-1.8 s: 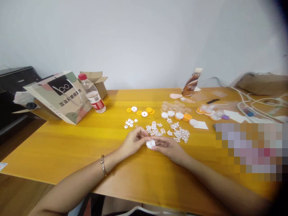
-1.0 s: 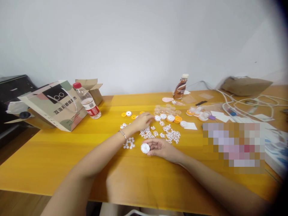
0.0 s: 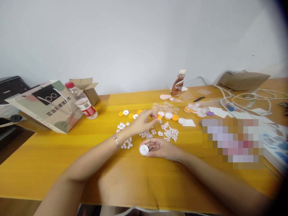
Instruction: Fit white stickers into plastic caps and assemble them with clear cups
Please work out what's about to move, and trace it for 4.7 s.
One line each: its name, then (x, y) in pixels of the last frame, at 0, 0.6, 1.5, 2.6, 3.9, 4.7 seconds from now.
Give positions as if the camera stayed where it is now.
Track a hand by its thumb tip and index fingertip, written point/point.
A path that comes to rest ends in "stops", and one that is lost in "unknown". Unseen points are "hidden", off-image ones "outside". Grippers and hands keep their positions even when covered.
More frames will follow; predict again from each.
white round plastic base: (144, 149) (146, 139) (143, 146) (144, 159) hidden hidden
orange plastic cap: (159, 117) (140, 135) (143, 143) (145, 157) stops
left hand: (158, 120)/(158, 120) (137, 134)/(142, 129) (140, 146)/(149, 140) (142, 160)/(150, 154) (138, 138)/(140, 137) (139, 139)/(141, 138)
right hand: (148, 156)/(141, 146) (145, 145)/(147, 136) (145, 148)/(143, 141) (164, 121)/(164, 124) (161, 125)/(155, 120) (159, 124)/(161, 124)

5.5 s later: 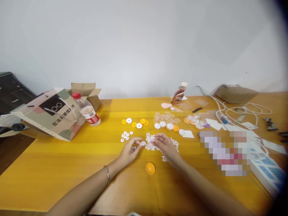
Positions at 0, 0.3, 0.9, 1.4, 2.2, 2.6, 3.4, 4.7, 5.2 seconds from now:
white printed sticker: (143, 144) (143, 145) (146, 149) (146, 148) (149, 147) (149, 147) (147, 147) stops
left hand: (141, 146)/(142, 141) (142, 147)/(146, 143) (146, 153)/(148, 145) (146, 153)/(147, 144) (142, 147)/(146, 141) (142, 147)/(145, 146) (143, 151)/(144, 149) (143, 151)/(146, 146) (143, 151)/(146, 146)
right hand: (154, 139)/(156, 137) (152, 142)/(150, 141) (149, 148)/(145, 148) (149, 149)/(145, 149) (152, 145)/(149, 147) (151, 146)/(149, 143) (150, 149)/(150, 148) (148, 152)/(145, 144) (147, 152)/(147, 150)

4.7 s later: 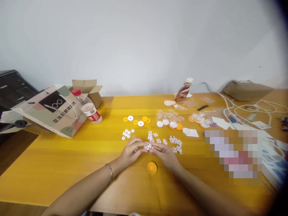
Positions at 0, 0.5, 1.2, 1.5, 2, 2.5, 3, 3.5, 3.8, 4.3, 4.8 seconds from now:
orange plastic cap: (152, 167) (152, 167) (152, 167) (152, 167) (152, 167) (152, 167) (151, 152) stops
left hand: (145, 150)/(148, 145) (145, 150)/(148, 145) (146, 150)/(148, 145) (145, 149)/(149, 144) (146, 149)/(150, 144) (144, 146)/(144, 140) (148, 152)/(149, 150) (148, 155)/(150, 156) (148, 155)/(151, 156) (150, 153)/(152, 149) (162, 118)/(160, 114)
right hand: (150, 150)/(147, 143) (149, 151)/(149, 148) (150, 150)/(151, 148) (150, 149)/(149, 148) (149, 149)/(148, 151) (150, 169)/(149, 155) (148, 156)/(148, 150) (148, 158)/(148, 153) (148, 158)/(149, 153) (150, 157)/(149, 153) (150, 158)/(149, 152)

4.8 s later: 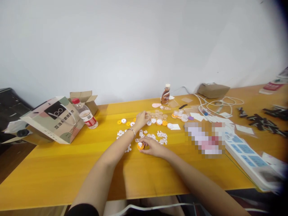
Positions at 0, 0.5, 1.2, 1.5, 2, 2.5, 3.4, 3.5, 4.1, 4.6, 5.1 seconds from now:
clear plastic cup: (148, 115) (136, 136) (139, 144) (137, 141) stops
left hand: (150, 117)/(148, 114) (136, 136)/(136, 130) (139, 147)/(141, 141) (136, 144)/(137, 140) (133, 143)/(134, 141) (134, 142)/(132, 140) (133, 142)/(136, 135) (133, 142)/(137, 135) (134, 141)/(135, 134) (137, 143)/(134, 141) (133, 142)/(135, 135)
right hand: (142, 150)/(140, 145) (142, 150)/(140, 145) (141, 150)/(138, 145) (139, 147)/(137, 141) (138, 149)/(133, 146) (137, 147)/(134, 146) (138, 146)/(136, 149) (138, 146)/(136, 148) (137, 147)/(135, 149) (135, 150)/(133, 148) (137, 147)/(133, 147)

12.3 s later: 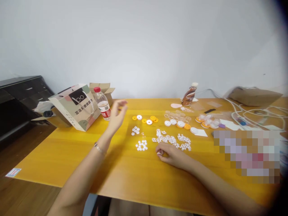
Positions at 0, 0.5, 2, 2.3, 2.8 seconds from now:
yellow-orange plastic disc: (135, 118) (136, 118) (160, 154) (160, 154) (158, 149)
left hand: (129, 112)/(128, 108) (136, 121)/(136, 117) (142, 136)/(143, 135) (143, 138)/(144, 139) (150, 140)/(149, 140)
right hand: (160, 154)/(158, 155) (158, 155)/(158, 154) (162, 149)/(162, 147) (163, 158)/(161, 150) (159, 153)/(157, 147)

